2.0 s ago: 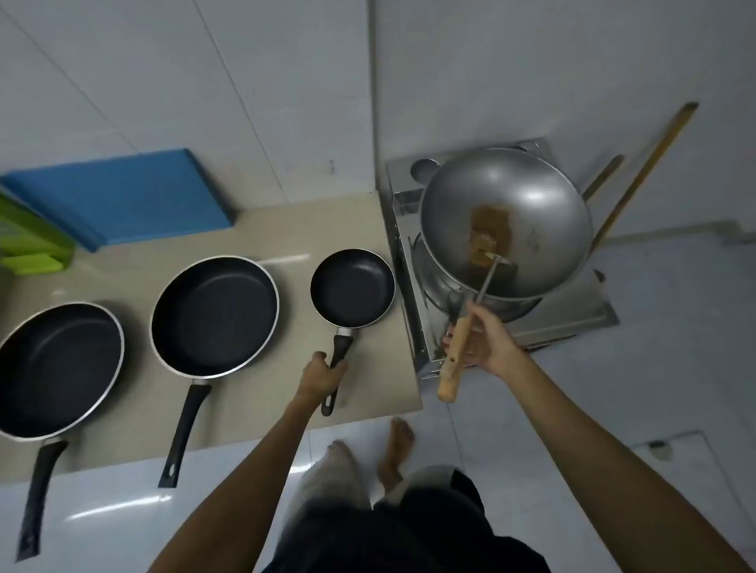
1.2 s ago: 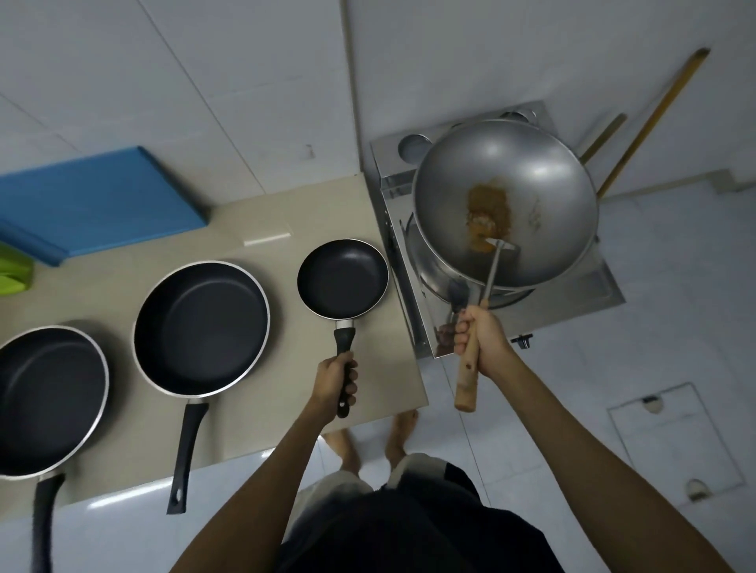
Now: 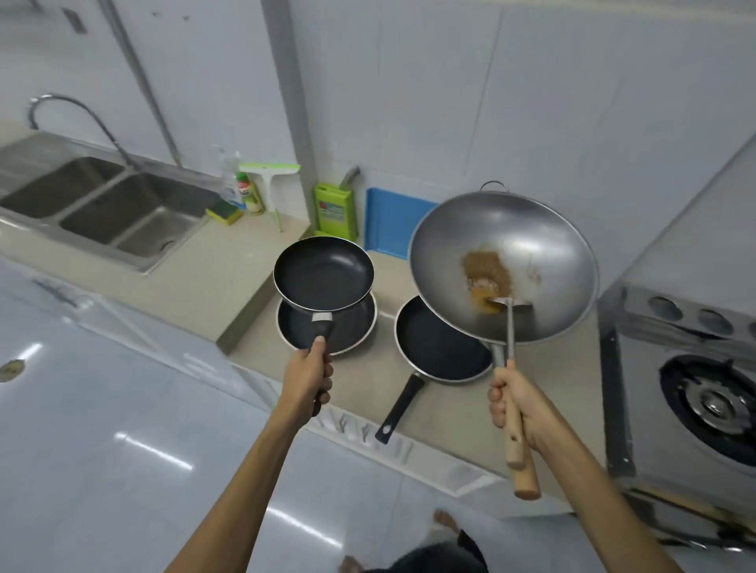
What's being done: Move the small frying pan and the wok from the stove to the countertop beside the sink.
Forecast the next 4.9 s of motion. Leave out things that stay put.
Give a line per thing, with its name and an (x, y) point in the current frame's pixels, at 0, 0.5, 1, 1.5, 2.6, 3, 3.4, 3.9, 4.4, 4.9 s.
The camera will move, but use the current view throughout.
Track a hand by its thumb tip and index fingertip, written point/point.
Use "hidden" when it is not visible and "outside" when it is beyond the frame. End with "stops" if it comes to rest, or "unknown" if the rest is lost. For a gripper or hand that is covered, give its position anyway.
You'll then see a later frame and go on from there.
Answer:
small black frying pan: (324, 275) (115, 258) (7, 239) outside outside outside outside outside outside outside
steel wok with spatula: (503, 267) (294, 223) (193, 199) (27, 200) outside outside outside outside outside outside
left hand: (322, 339)/(327, 362) (136, 323)/(152, 343) (40, 301)/(59, 318) outside outside outside outside outside outside outside
right hand: (492, 383)/(500, 385) (328, 321)/(327, 319) (239, 281)/(236, 278) (78, 277)/(69, 274) outside outside outside outside outside outside

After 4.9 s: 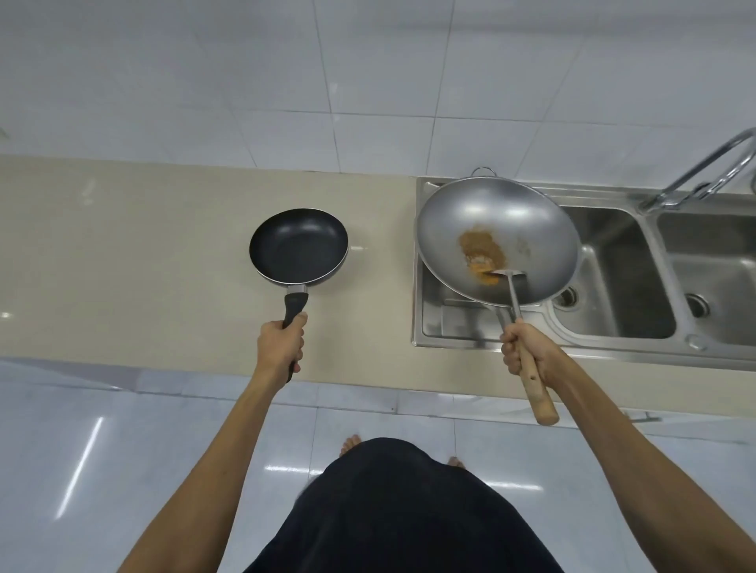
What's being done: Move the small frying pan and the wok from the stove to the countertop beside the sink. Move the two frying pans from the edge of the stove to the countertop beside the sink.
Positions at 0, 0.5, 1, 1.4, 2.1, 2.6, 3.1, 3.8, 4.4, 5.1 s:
small black frying pan: (299, 247) (293, 245) (294, 231) (291, 232) (290, 231) (289, 225) stops
steel wok with spatula: (497, 242) (495, 241) (498, 245) (501, 245) (501, 242) (500, 240) (499, 231) (499, 232) (484, 232) (484, 232)
left hand: (302, 315)/(298, 333) (299, 317)/(295, 331) (295, 294)/(295, 305) (290, 294)/(289, 304) (282, 294)/(281, 305) (286, 281)/(280, 296) (275, 297)/(271, 301) (273, 289)/(253, 285) (400, 269)/(382, 246) (754, 346)/(723, 306)
right hand: (503, 340)/(508, 339) (502, 347)/(502, 349) (496, 358)/(495, 357) (491, 353)/(493, 351) (487, 351)/(490, 348) (482, 347)/(486, 346) (475, 337)/(482, 338) (468, 332)/(503, 333) (589, 308)/(602, 313) outside

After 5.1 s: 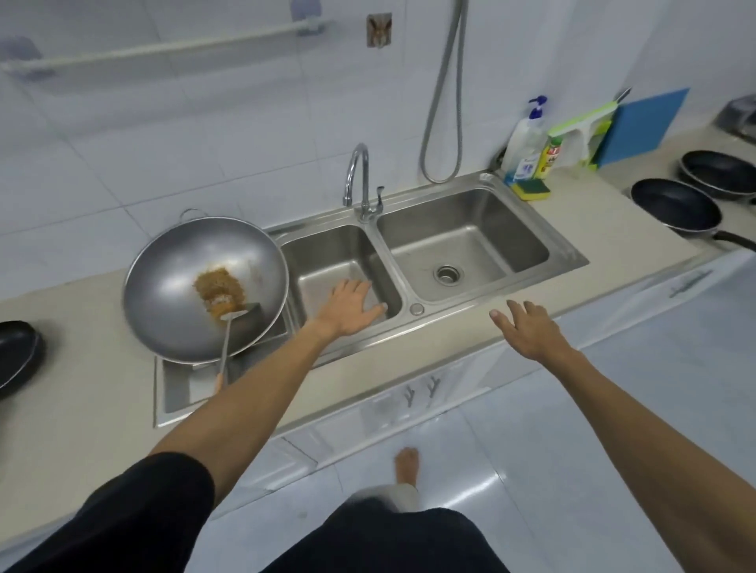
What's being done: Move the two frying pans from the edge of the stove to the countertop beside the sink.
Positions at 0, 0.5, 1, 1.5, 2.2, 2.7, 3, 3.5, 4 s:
left hand: (383, 304)/(367, 282) (527, 239)/(514, 227) (669, 229)/(648, 215) outside/(742, 194) outside/(734, 172) (755, 207)/(733, 211) (750, 228)/(723, 234) (748, 237)/(745, 244) (751, 228)/(748, 248)
right hand: (495, 312)/(512, 305) (631, 270)/(644, 275) outside outside outside outside outside outside outside

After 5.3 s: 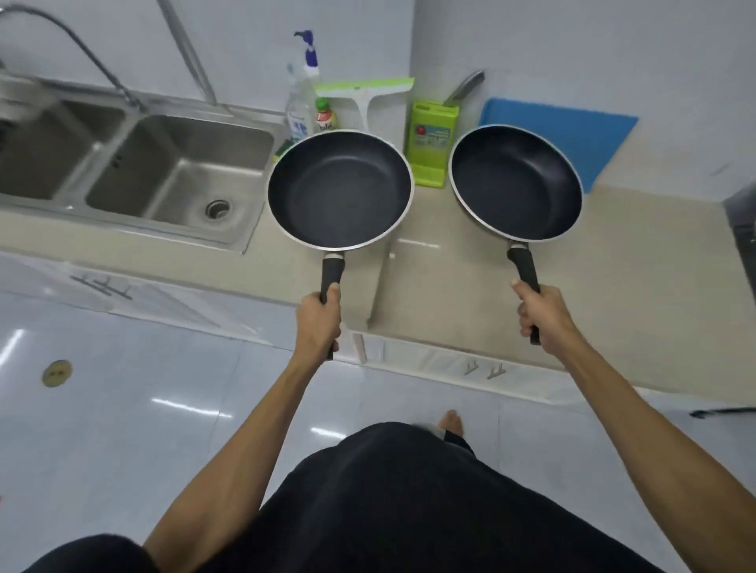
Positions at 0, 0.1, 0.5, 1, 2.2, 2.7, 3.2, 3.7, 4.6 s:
large black frying pan: (340, 190) (282, 197) (95, 213) outside outside outside outside outside outside
medium black frying pan: (516, 183) (473, 172) (298, 168) (153, 141) outside outside outside outside outside
left hand: (334, 286)/(334, 312) (280, 298)/(281, 322) (101, 318)/(118, 348) outside outside outside outside outside outside
right hand: (514, 281)/(523, 297) (469, 275)/(481, 289) (317, 263)/(329, 277) (170, 203)/(183, 213) outside outside outside outside outside

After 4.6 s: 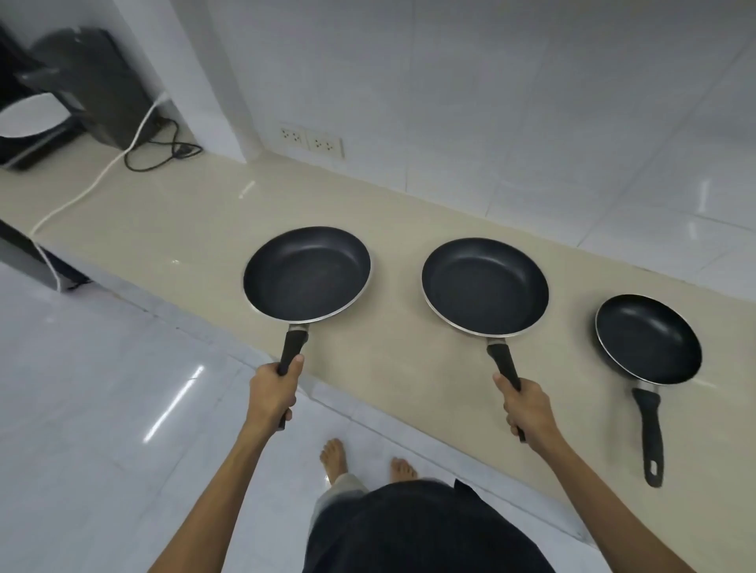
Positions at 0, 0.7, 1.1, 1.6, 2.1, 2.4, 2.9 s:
large black frying pan: (307, 274) (288, 238) (284, 233) (286, 224) stops
medium black frying pan: (486, 287) (464, 279) (458, 281) (457, 279) (456, 275) stops
left hand: (299, 356)/(292, 381) (272, 311)/(265, 334) (262, 301)/(253, 322) (266, 292)/(260, 310) (264, 297)/(258, 314) (264, 298)/(258, 318) (262, 307)/(255, 319)
right hand: (498, 374)/(507, 399) (455, 368)/(460, 392) (436, 369)/(440, 393) (439, 368)/(445, 392) (443, 364)/(449, 387) stops

